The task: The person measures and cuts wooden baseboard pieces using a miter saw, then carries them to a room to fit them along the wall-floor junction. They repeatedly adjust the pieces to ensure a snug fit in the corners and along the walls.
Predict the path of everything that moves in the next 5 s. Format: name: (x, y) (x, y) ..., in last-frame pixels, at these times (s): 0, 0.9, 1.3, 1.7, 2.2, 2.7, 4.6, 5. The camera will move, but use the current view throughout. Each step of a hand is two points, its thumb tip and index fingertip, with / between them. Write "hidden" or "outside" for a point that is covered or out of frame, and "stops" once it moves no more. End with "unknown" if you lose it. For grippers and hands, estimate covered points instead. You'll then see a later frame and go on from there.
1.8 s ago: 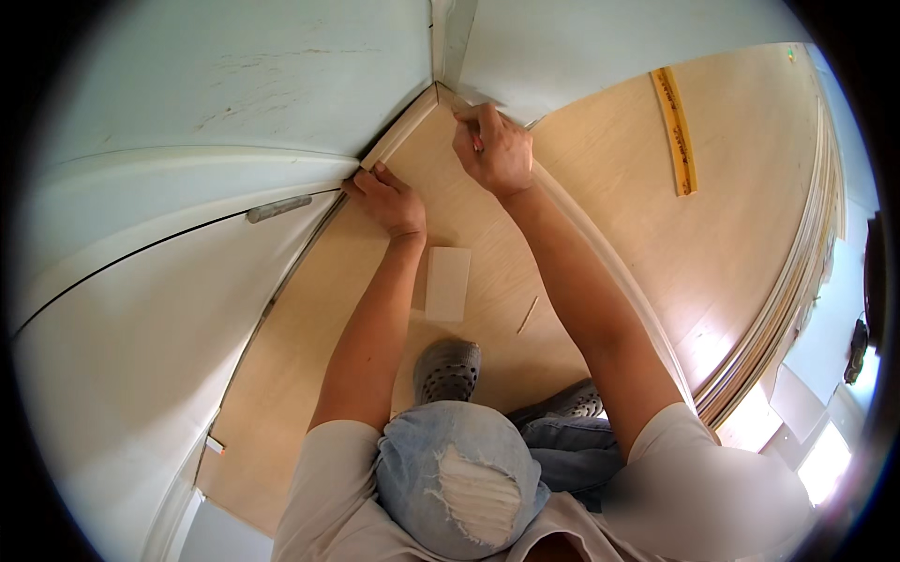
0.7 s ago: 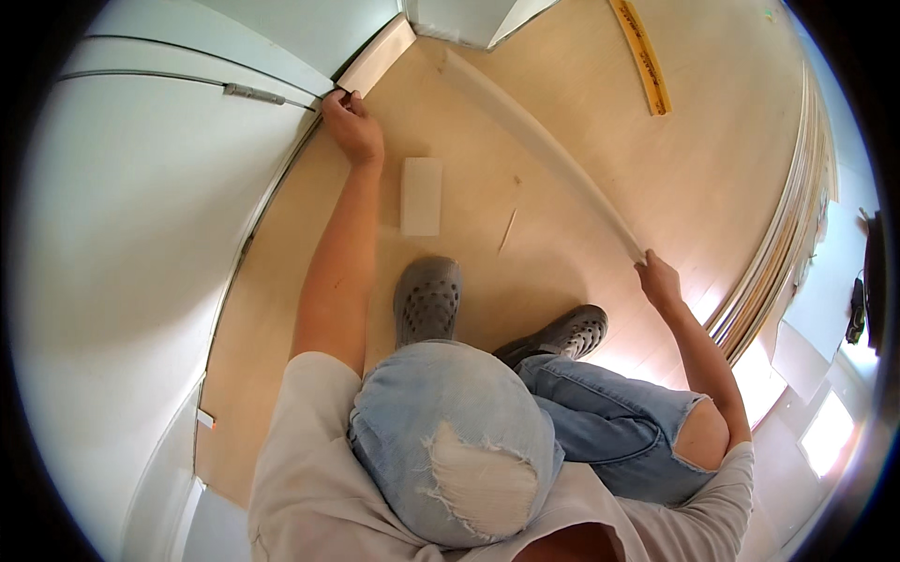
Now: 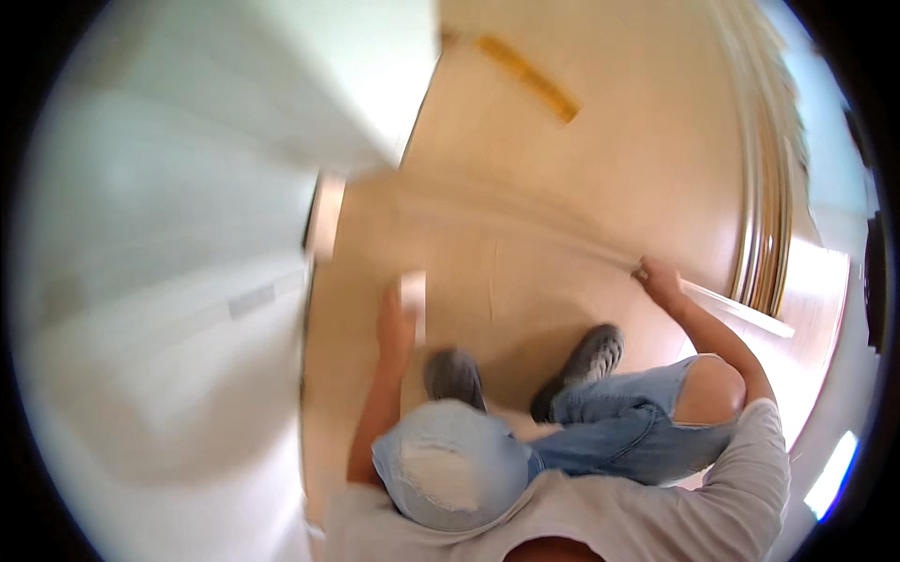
long wooden baseboard: (591, 250) (853, 388) hidden hidden hidden hidden hidden hidden
left hand: (416, 308)/(394, 288) (826, 343)/(750, 318) unknown

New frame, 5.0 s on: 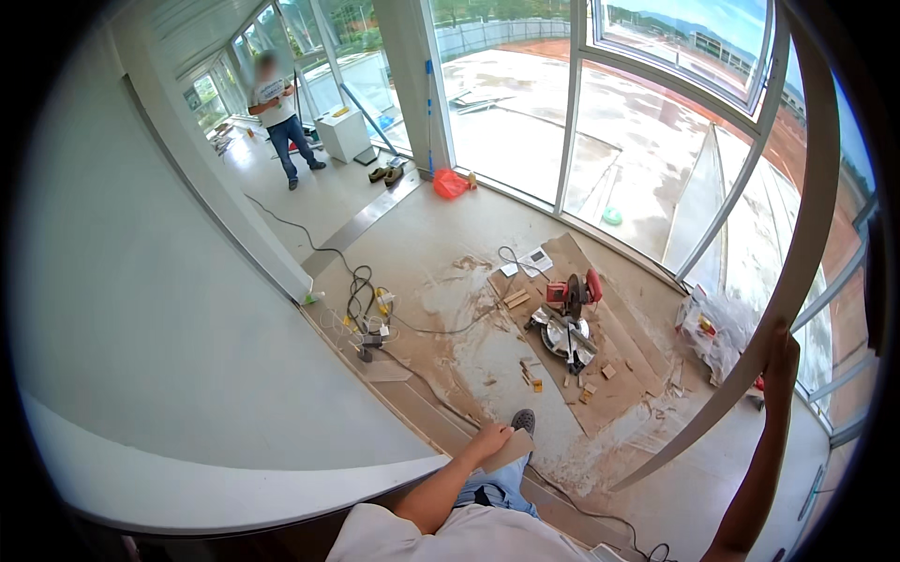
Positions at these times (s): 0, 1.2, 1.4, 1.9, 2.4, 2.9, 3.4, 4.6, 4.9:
long wooden baseboard: (775, 320) (610, 401) (615, 399) (621, 400) (624, 399) (624, 397) (626, 397) (617, 386) (615, 376)
short wooden baseboard piece: (509, 448) (552, 369) (556, 382) stops
left hand: (513, 429)/(507, 433) (534, 387)/(535, 383) (545, 396)/(547, 394) (578, 368)/(571, 366) (561, 373)/(558, 371) (546, 365)/(544, 360) (554, 367)/(547, 362) (541, 363)/(539, 356) (543, 364)/(541, 357)
right hand: (779, 325)/(760, 345) (618, 411)/(627, 414) (620, 407)/(628, 409) (623, 407)/(630, 408) (626, 405)/(633, 405) (626, 403)/(633, 403) (627, 403)/(634, 403) (612, 385)/(617, 384) (604, 371)/(610, 370)

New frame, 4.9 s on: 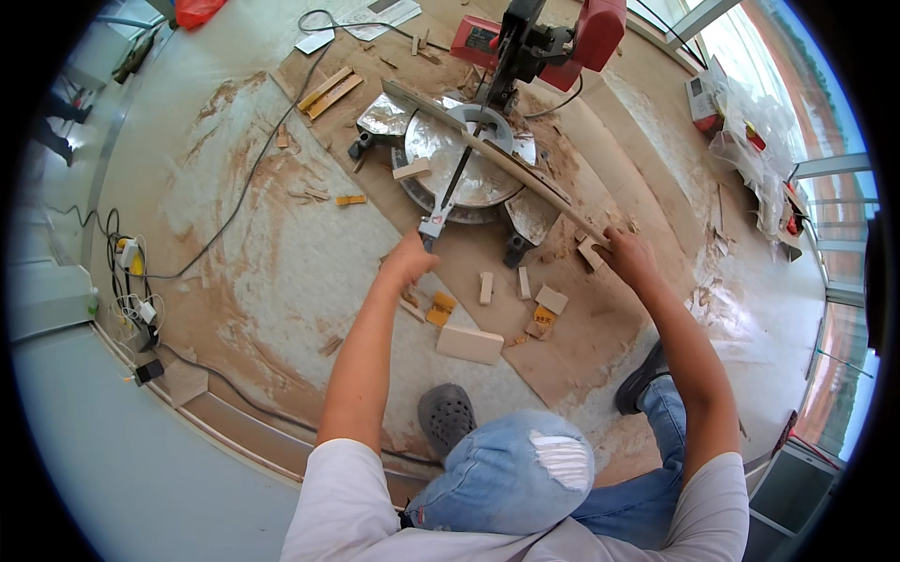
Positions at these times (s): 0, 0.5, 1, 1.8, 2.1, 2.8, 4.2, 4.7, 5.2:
long wooden baseboard: (626, 257) (625, 249) (626, 250) (623, 249) (623, 246) (631, 254) (622, 221) stops
red miter saw: (478, 124) (475, 124) (480, 122) (477, 125) (480, 125) (479, 126) (566, 121) (573, 119) (575, 124)
left hand: (436, 260)/(428, 238) (438, 261)/(428, 239) (448, 263)/(435, 248) (447, 261)/(433, 246) (450, 260)/(436, 247) (437, 248)/(418, 240) (622, 41)/(625, 33) (619, 45)/(626, 40) (629, 48)/(633, 44)
right hand: (597, 246)/(609, 239) (551, 205)/(568, 199) (547, 193)/(561, 185) (550, 194)/(566, 188) stops

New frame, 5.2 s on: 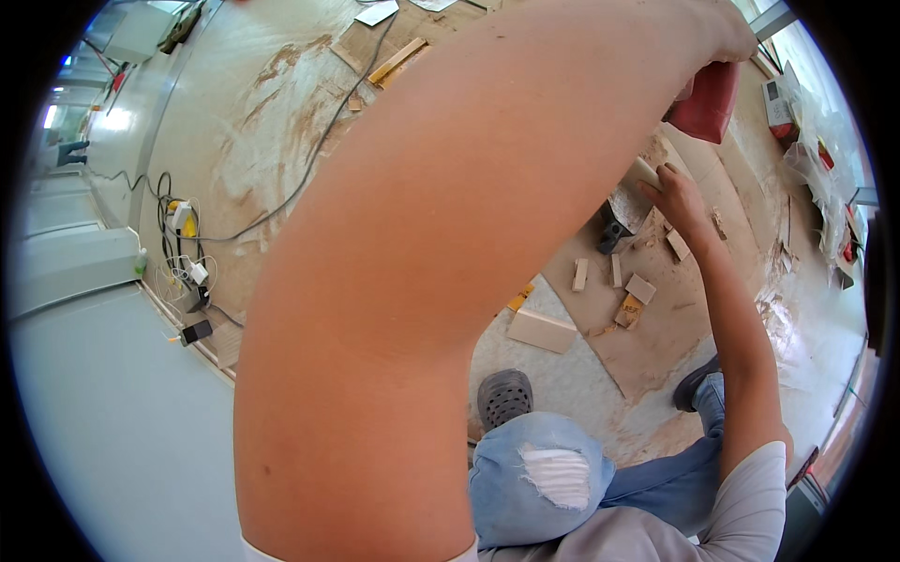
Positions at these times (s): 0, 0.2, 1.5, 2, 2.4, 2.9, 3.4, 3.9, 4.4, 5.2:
long wooden baseboard: (707, 225) (703, 221) (720, 282) (695, 253) (702, 257) (726, 294) (696, 364) stops
short wooden baseboard piece: (541, 332) (541, 332) (541, 332) (541, 332) (541, 332) (541, 332) (541, 332) (548, 324) (619, 347) (610, 157)
red miter saw: (669, 115) (667, 118) (575, 130) (565, 102) stops
small wooden offcut block: (506, 150) (506, 150) (506, 150) (506, 150) (506, 150) (506, 150) (506, 150) (506, 150) (524, 122) (448, 233)
left hand: (725, 46)/(727, 42) (725, 45)/(722, 41) (675, 139)/(674, 93) outside unknown
right hand: (640, 183)/(659, 181) (638, 182)/(656, 180) (630, 180)/(645, 177) (624, 184)/(638, 180) (632, 186)/(646, 178) (691, 289)/(705, 271) (567, 344)/(574, 330) (560, 344)/(571, 325) (618, 367)/(630, 359) (627, 183)/(639, 172)

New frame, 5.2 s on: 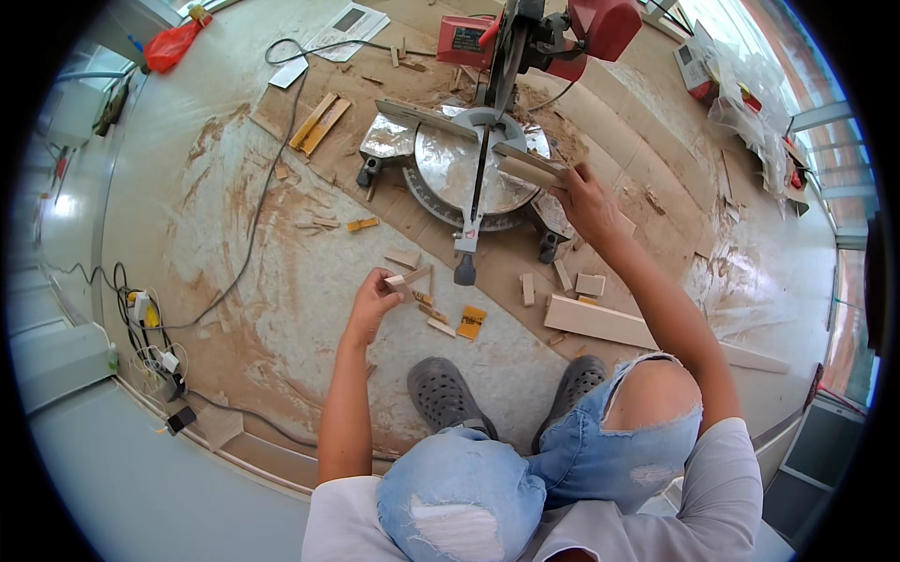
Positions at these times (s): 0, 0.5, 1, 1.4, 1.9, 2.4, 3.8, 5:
short wooden baseboard piece: (533, 173) (527, 163) (528, 163) (528, 161) (527, 163) (528, 161) (506, 156) (510, 155)
red miter saw: (489, 124) (486, 126) (490, 127) (499, 129) (500, 130) (499, 126) (517, 127) (505, 135)
small wooden offcut block: (395, 281) (399, 259) (399, 259) (399, 259) (399, 259) hidden hidden hidden
left hand: (403, 294)/(399, 277) (466, 254)/(446, 257) (454, 267)/(440, 258) (403, 240)/(397, 224) (409, 243)/(399, 230) (433, 256)/(417, 244) (709, 10)/(697, 1) (647, 46)/(638, 44)
right hand: (555, 192)/(565, 178) (548, 181)/(563, 169) (548, 180)/(567, 169) (547, 179)/(568, 168) (547, 178)/(568, 168) (546, 178)/(565, 168) (524, 173)/(533, 161) (526, 166)/(543, 160)

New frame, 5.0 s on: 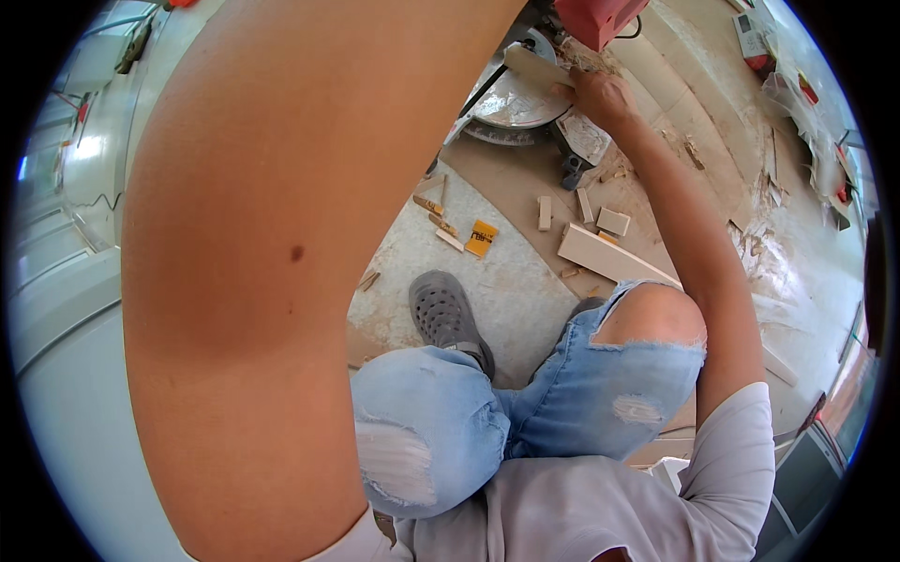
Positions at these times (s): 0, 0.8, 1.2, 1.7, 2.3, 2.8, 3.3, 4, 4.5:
short wooden baseboard piece: (540, 72) (532, 71) (583, 82) (678, 118) (822, 229) hidden hidden hidden hidden
red miter saw: (534, 49) (525, 61) (514, 79) (502, 57) (566, 32) (527, 29) stops
left hand: outside outside (568, 52)/(576, 14) (525, 93)/(533, 43) unknown
right hand: (557, 85)/(577, 83) (558, 84)/(571, 76) (556, 87)/(572, 81) (559, 91)/(569, 87) (835, 274)/(827, 247) unknown

